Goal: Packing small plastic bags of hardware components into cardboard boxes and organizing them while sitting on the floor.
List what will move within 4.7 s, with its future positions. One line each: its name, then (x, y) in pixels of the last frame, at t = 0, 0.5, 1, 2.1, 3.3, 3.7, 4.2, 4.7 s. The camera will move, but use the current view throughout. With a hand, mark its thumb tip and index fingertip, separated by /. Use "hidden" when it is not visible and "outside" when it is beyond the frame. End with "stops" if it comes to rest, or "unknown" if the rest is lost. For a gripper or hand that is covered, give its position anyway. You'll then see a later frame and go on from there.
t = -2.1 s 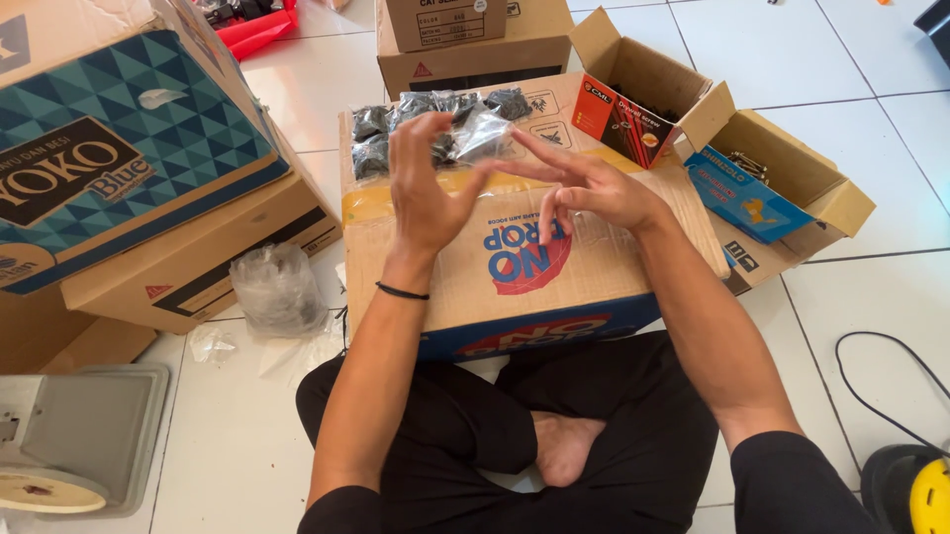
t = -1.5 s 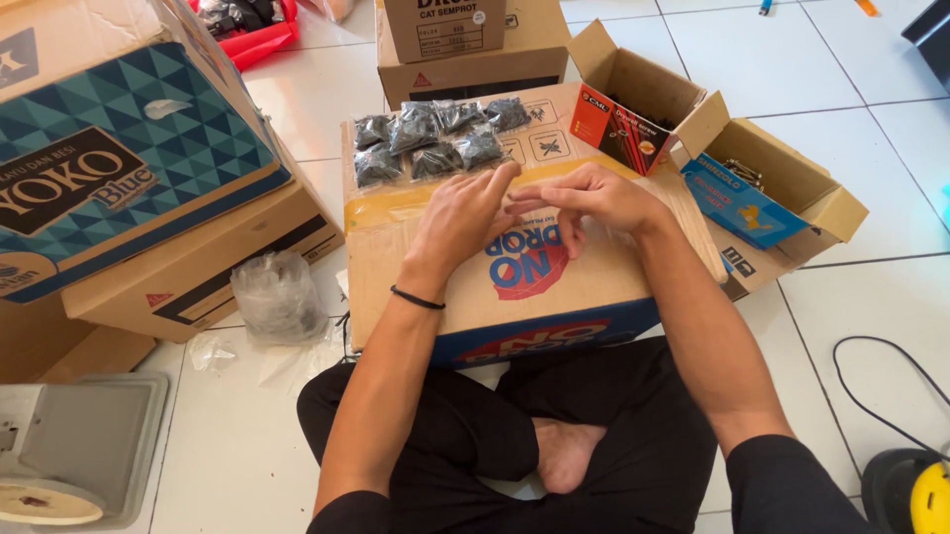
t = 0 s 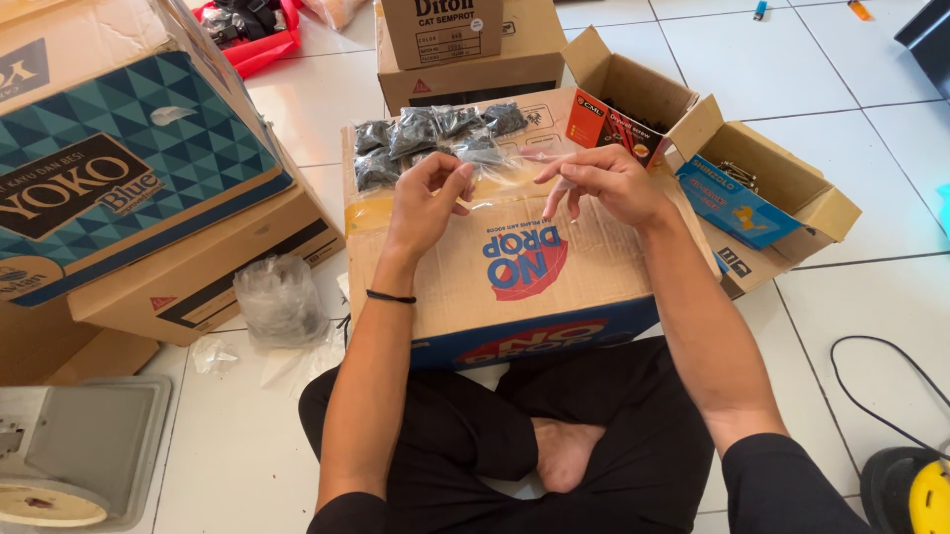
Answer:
left hand: (469, 168)/(468, 176) (541, 225)/(513, 152) (498, 201)/(494, 175) (500, 194)/(490, 168) (491, 211)/(478, 175) (504, 206)/(483, 179) (525, 212)/(487, 178) (526, 211)/(488, 179)
right hand: (562, 171)/(537, 176) (538, 190)/(512, 190) (621, 80)/(611, 90) (626, 76)/(616, 58) (543, 155)/(535, 159) (610, 115)/(610, 99) (614, 116)/(600, 110) (631, 111)/(620, 126)

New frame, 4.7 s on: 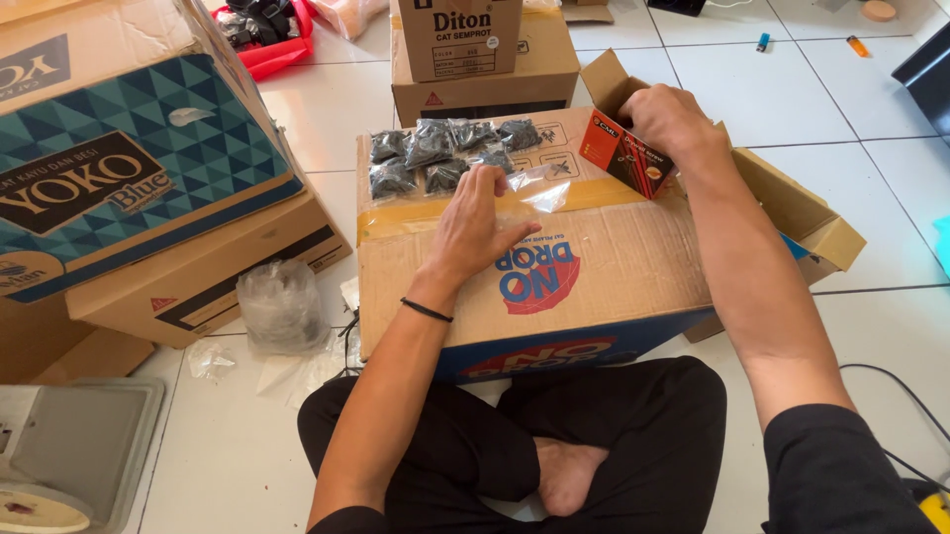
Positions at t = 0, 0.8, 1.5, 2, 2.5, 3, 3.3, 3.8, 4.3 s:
clear plastic bag: (540, 188) (538, 189) (535, 190) (525, 183) (516, 183) (516, 179) (528, 183) stops
left hand: (539, 226)/(503, 193) (540, 226)/(504, 193) (534, 223)/(499, 193) (525, 216)/(492, 191) (523, 222)/(490, 186) (521, 218)/(488, 182) (521, 217)/(487, 181) (526, 216)/(492, 188) (527, 218)/(494, 189)
right hand: (645, 132)/(633, 147) (635, 133)/(619, 138) (619, 118)/(624, 117) (550, 141)/(554, 142) (535, 212)/(527, 197) (535, 212)/(526, 199) (564, 165)/(554, 164) (637, 140)/(623, 120) (643, 136)/(631, 137)

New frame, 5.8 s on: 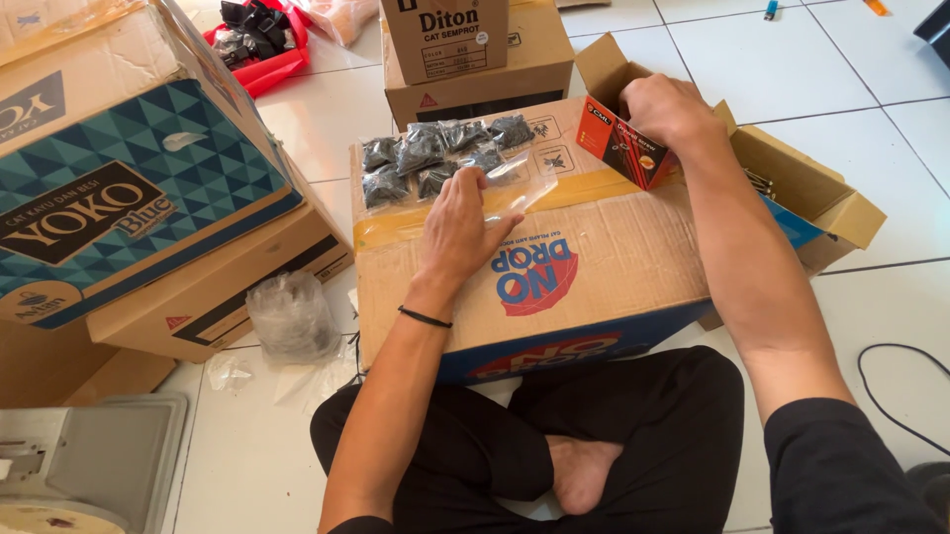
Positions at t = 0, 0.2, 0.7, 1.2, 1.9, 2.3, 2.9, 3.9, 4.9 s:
clear plastic bag: (520, 184) (519, 184) (517, 183) (510, 188) (530, 173) (521, 167) (527, 162) (510, 144) (518, 164)
left hand: (520, 217)/(484, 192) (519, 216)/(483, 191) (517, 215)/(481, 192) (521, 222)/(483, 189) (509, 208)/(503, 186) (502, 207)/(497, 192) (506, 206)/(505, 194) (494, 201)/(497, 185) (494, 197)/(497, 181)
right hand: (630, 127)/(638, 133) (623, 120)/(628, 121) (576, 133)/(582, 123) (534, 203)/(529, 184) (563, 174)/(570, 173) (635, 87)/(629, 89) (642, 138)/(637, 140) (631, 128)/(628, 123) (559, 146)/(557, 125)

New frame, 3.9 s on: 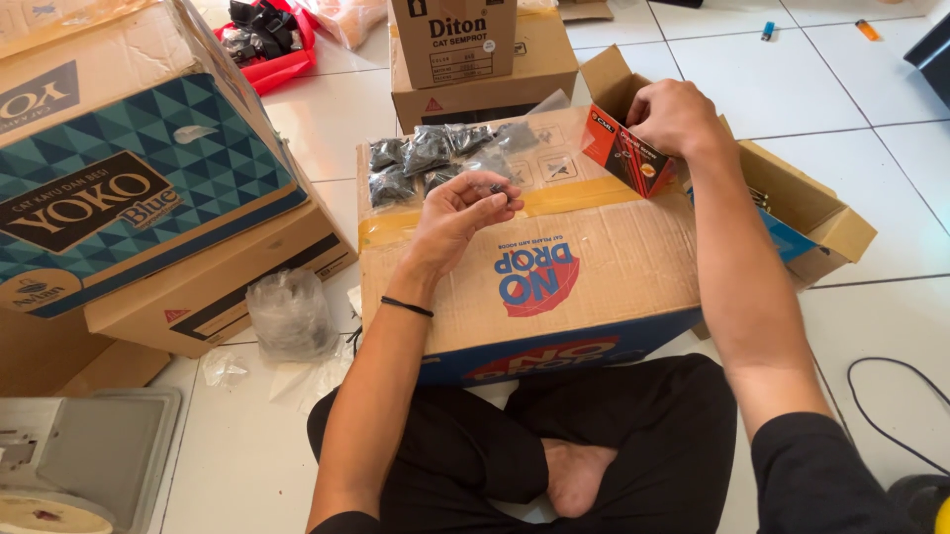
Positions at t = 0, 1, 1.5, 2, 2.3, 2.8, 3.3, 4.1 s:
clear plastic bag: (520, 145) (526, 165) (530, 187) (525, 173) stops
bunch of small black screws: (497, 190) (504, 188) (504, 212) (503, 209) (501, 207) (500, 204) stops
left hand: (503, 200)/(506, 185) (503, 196)/(505, 181) (517, 222)/(518, 212) (508, 198)/(509, 191) (509, 200)/(506, 195) (501, 190)/(510, 187) (493, 182)/(506, 191) (493, 185)/(507, 193)
right hand: (636, 135)/(632, 131) (568, 149)/(566, 128) (557, 174)/(539, 142) (562, 163)/(545, 133) (565, 155)/(550, 126) (647, 83)/(640, 74) (626, 133)/(611, 120) (636, 84)/(630, 68)

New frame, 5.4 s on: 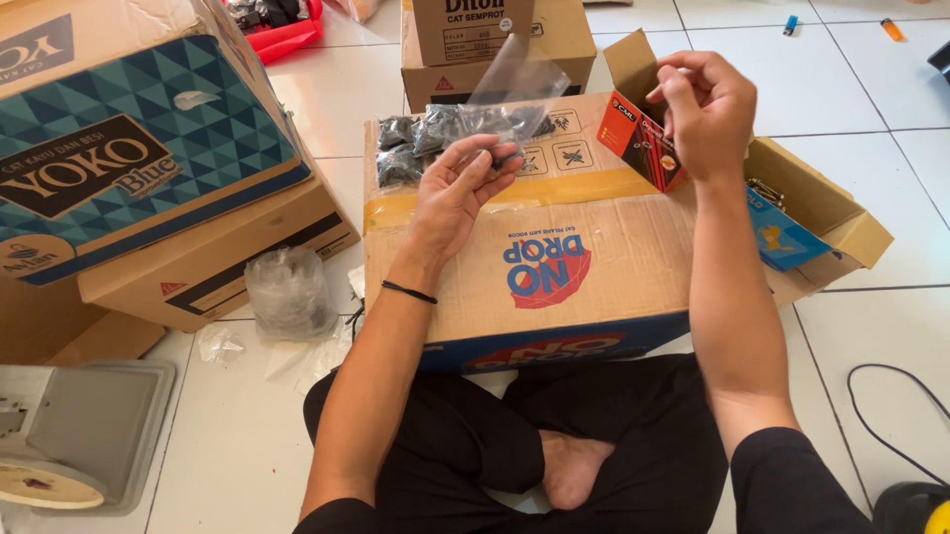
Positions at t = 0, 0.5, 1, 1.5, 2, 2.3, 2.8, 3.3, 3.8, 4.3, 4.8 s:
clear plastic bag: (512, 101) (531, 144) (511, 143) (517, 146) (528, 156) (543, 154) (544, 161) (535, 188) (533, 184) (546, 161) (545, 171)
bunch of small black screws: (497, 157) (494, 171) (498, 184) (501, 197) (505, 188) (512, 191) (523, 195) (503, 203) (504, 196) (515, 198) (527, 200)
left hand: (487, 161)/(495, 142) (515, 189)/(508, 159) (505, 178)/(497, 173) (508, 176)/(508, 180) (503, 169)/(508, 176) (506, 170)/(514, 174) (520, 191)/(523, 176) (522, 219)/(531, 206) (532, 209)/(522, 204) (529, 194)/(521, 182) (522, 194)/(526, 186)
right hand: (668, 72)/(656, 69) (646, 98)/(644, 106) (641, 132)/(638, 127) (645, 128)/(638, 130) (676, 63)/(675, 62) (599, 103)/(598, 113) (551, 177)/(542, 173) (547, 197)/(545, 201) (552, 193)/(552, 200) (558, 171)/(556, 179) (560, 174)/(558, 183)

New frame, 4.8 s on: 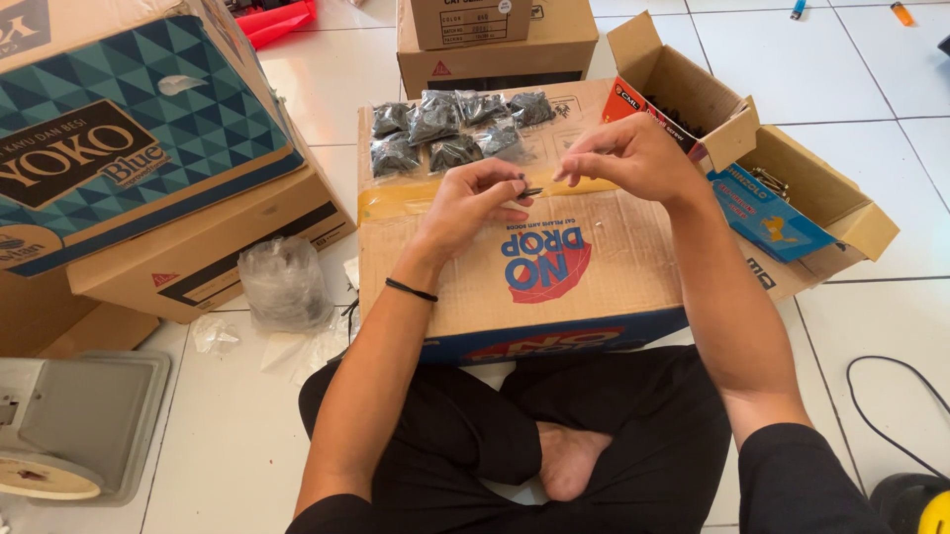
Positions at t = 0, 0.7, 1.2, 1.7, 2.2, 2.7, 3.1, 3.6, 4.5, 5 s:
clear plastic bag: (546, 163) (548, 170) (543, 193) (542, 176) (546, 178) (542, 164) (546, 167) (545, 173) (527, 167) (530, 159)
bunch of small black screws: (527, 193) (539, 197) (529, 217) (518, 195) (513, 189) (525, 176) (523, 186) (520, 189) (514, 194) (517, 184)
left hand: (522, 186)/(527, 178) (534, 206)/(534, 191) (536, 233)/(538, 223) (534, 212)/(540, 193) (528, 204)/(531, 184) (517, 171)/(516, 169) (528, 185)/(525, 171) (526, 198)/(523, 164) (512, 178)/(512, 164) (516, 173)/(511, 170)
right hand: (562, 166)/(560, 176) (560, 171)/(541, 170) (553, 193)/(537, 194) (555, 185)/(545, 188) (548, 197)/(534, 194) (553, 188)/(535, 180) (541, 191)/(536, 180) (536, 200)/(528, 180) (537, 186)/(536, 177) (540, 176)/(538, 166)

